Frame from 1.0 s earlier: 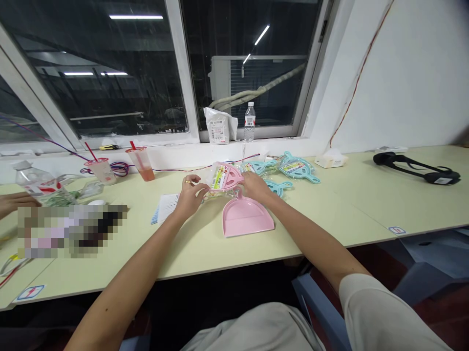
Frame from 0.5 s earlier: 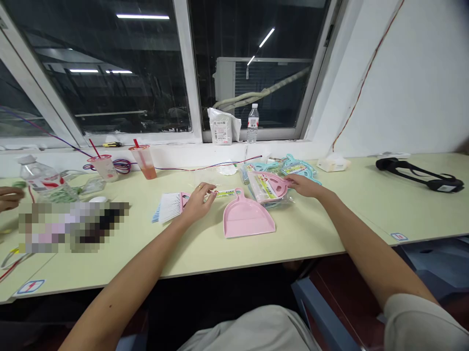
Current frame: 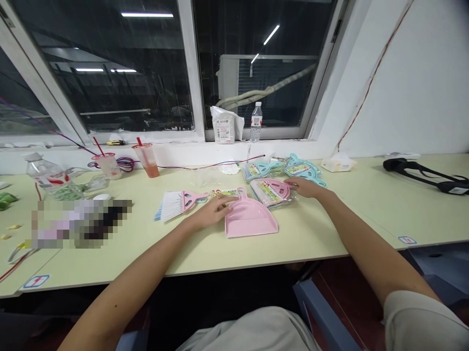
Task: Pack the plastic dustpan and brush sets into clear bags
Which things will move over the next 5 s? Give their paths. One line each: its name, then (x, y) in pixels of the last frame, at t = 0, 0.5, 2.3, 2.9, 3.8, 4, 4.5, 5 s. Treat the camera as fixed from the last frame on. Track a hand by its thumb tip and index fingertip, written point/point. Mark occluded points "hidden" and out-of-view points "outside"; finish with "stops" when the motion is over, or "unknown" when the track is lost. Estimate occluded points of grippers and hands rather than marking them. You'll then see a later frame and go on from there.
bagged pink dustpan and brush set: (272, 191) (273, 190) (285, 191) stops
pink dustpan: (250, 217) (248, 218) (229, 220) (244, 196) (238, 183) (233, 195) (234, 197) (232, 218)
pink brush with white bristles: (178, 204) (178, 204) (178, 204) (178, 204) (173, 202) (174, 202) (210, 203) (237, 210)
left hand: (232, 208)/(238, 204) (234, 216)/(239, 216) (217, 207)/(219, 202) (220, 190)/(220, 200) (207, 195)/(207, 194) (203, 197)/(203, 200) (222, 175)/(220, 179) (242, 176)/(236, 177)
right hand: (290, 186)/(282, 184) (290, 183)/(283, 182) (237, 207)/(240, 207) (254, 181)/(255, 185) (257, 189)/(257, 183) (251, 194)/(254, 188) (243, 182)/(244, 184) (236, 202)/(233, 190)

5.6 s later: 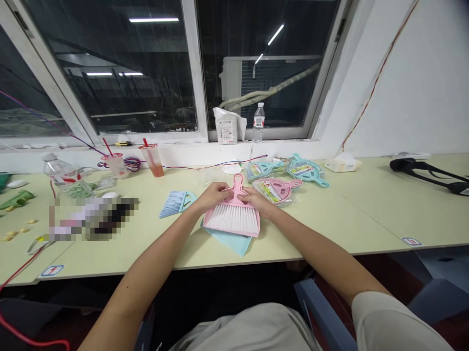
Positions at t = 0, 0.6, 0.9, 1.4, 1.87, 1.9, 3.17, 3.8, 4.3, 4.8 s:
pink dustpan: (232, 218) (243, 193) (244, 191) (244, 192) (244, 192) (243, 192) (240, 193) (212, 177) (192, 175) (197, 174)
pink brush with white bristles: (234, 211) (243, 187) (245, 185) (244, 187) (245, 187) (245, 187) (242, 188) (214, 174) (194, 172) (199, 171)
yellow printed label card: (220, 192) (220, 192) (222, 192) (221, 193) (204, 174) (203, 171) (235, 191) (206, 176) (186, 174) (191, 174)
clear plastic bag: hidden hidden hidden hidden hidden hidden hidden hidden (219, 174) (230, 168)
left hand: (234, 194)/(229, 198) (210, 188)/(211, 192) (219, 193)/(220, 192) (214, 192)/(216, 193) (196, 174)/(198, 171) (193, 172)/(195, 169) (220, 182)/(219, 176) (200, 177)/(202, 174) (182, 174)/(183, 172) (187, 174)/(190, 171)
right hand: (235, 197)/(234, 195) (252, 179)/(253, 181) (256, 178)/(255, 178) (253, 179)/(254, 180) (254, 179)/(255, 180) (254, 179)/(256, 180) (249, 184)/(251, 183) (252, 165)/(250, 167) (219, 168)/(222, 167) (237, 167)/(237, 162)

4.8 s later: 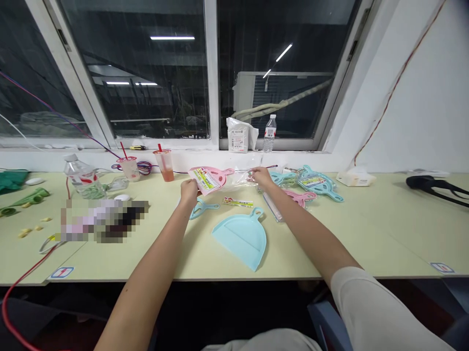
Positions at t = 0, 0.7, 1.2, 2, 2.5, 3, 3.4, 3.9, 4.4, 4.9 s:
pink dustpan: (209, 180) (228, 189) (233, 192) (242, 197) (242, 197) (247, 194) (247, 187) (241, 191) (252, 209) (251, 208)
pink brush with white bristles: (213, 177) (232, 188) (236, 189) (247, 194) (247, 193) (251, 191) (253, 186) (244, 190) (254, 212) (253, 211)
yellow printed label card: (204, 179) (224, 188) (228, 190) (238, 194) (239, 194) (243, 192) (245, 185) (233, 186) (249, 202) (248, 200)
clear plastic bag: (242, 175) (270, 179) (268, 186) (259, 193) (251, 193) (245, 193) (245, 187) (241, 190) (251, 207) (251, 207)
left hand: (200, 180)/(202, 177) (217, 187)/(220, 185) (220, 191)/(225, 188) (227, 193)/(232, 190) (227, 192)/(232, 190) (227, 189)/(223, 187) (218, 180)/(217, 182) (222, 186)/(220, 182) (236, 195)/(234, 189) (232, 192)/(230, 192)
right hand: (249, 175)/(249, 170) (280, 190)/(282, 185) (278, 191)/(274, 184) (269, 190)/(266, 188) (268, 188)/(263, 187) (273, 184)/(274, 190) (276, 185)/(276, 186) (269, 181)/(270, 191) (264, 195)/(262, 187) (265, 190)/(267, 187)

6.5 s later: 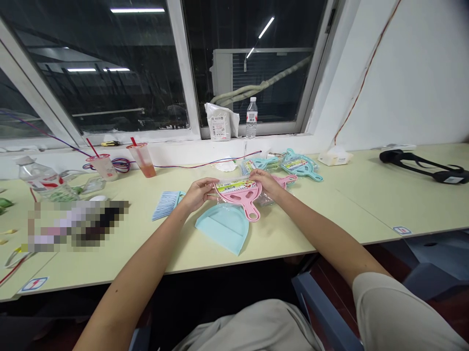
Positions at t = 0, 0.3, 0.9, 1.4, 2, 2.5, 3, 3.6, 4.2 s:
pink dustpan: (240, 193) (242, 194) (239, 192) (238, 195) (237, 201) (234, 198) (233, 191) (229, 178) (236, 172)
pink brush with white bristles: (241, 196) (244, 197) (240, 195) (239, 198) (239, 203) (237, 200) (235, 194) (232, 179) (240, 172)
yellow printed label card: (237, 185) (239, 187) (236, 185) (234, 187) (224, 192) (222, 189) (229, 182) (222, 173) (229, 171)
clear plastic bag: (238, 193) (240, 194) (238, 192) (236, 195) (235, 200) (233, 198) (231, 190) (227, 179) (234, 173)
left hand: (216, 184)/(218, 182) (219, 185)/(219, 188) (216, 181)/(213, 178) (220, 185)/(219, 187) (220, 186)/(213, 191) (217, 182)/(209, 189) (213, 180)/(206, 187) (208, 176)/(205, 182) (225, 184)/(221, 190)
right hand: (249, 179)/(252, 176) (250, 179)/(253, 176) (249, 178)/(253, 173) (247, 179)/(250, 174) (226, 185)/(224, 189) (226, 181)/(227, 187) (247, 169)/(246, 169) (254, 150)/(258, 153) (257, 180)/(255, 177)

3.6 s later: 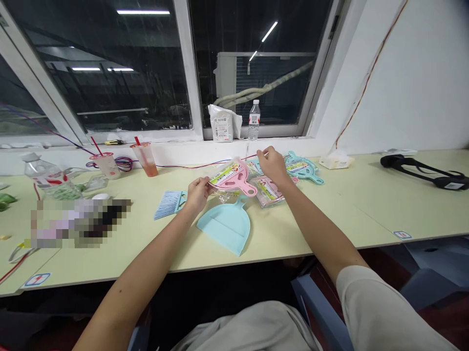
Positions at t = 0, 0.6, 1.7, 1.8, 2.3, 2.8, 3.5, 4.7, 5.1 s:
pink dustpan: (231, 178) (238, 173) (273, 186) stops
pink brush with white bristles: (234, 179) (242, 173) (276, 184) stops
light blue brush: (171, 204) (171, 204) (171, 204) (171, 204) (171, 204) (171, 204) (168, 203) (226, 221) (229, 218)
yellow printed label card: (224, 174) (231, 172) (265, 188) stops
clear plastic bag: (229, 179) (236, 174) (271, 187) stops
left hand: (211, 176)/(207, 182) (227, 184)/(223, 191) (230, 200)/(232, 204) (230, 200)/(232, 204) (229, 200)/(232, 204) (231, 202)/(232, 202) (202, 200)/(205, 195) (228, 196)/(223, 195) (224, 198)/(220, 196)
right hand: (257, 152)/(260, 154) (259, 182)/(257, 178) (289, 185)/(288, 181) (297, 188)/(290, 186) (291, 188)/(287, 186) (285, 177)/(277, 164) (235, 206)/(231, 204) (233, 204)/(227, 195) (233, 208)/(229, 193)

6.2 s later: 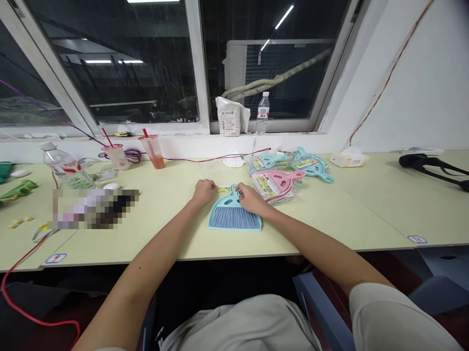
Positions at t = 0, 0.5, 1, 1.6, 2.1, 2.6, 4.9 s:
light blue dustpan: (234, 213) (231, 206) (229, 205) (229, 205) (229, 205) (224, 208) (194, 180)
light blue brush: (234, 210) (231, 203) (230, 201) (229, 201) (229, 201) (226, 204) (197, 178)
yellow printed label card: (222, 189) (203, 172) (227, 205) (230, 208) (229, 208) (224, 210) (185, 179)
left hand: (216, 189)/(217, 190) (201, 174)/(197, 174) (218, 198)/(217, 195) (217, 204)/(215, 201) (215, 186)/(212, 188) (208, 181)/(210, 184) (184, 180)/(186, 174)
right hand: (242, 197)/(235, 192) (239, 198)/(231, 193) (239, 181)/(234, 191) (236, 184)/(233, 192) (234, 188)/(235, 197) (237, 194)/(232, 196) unknown

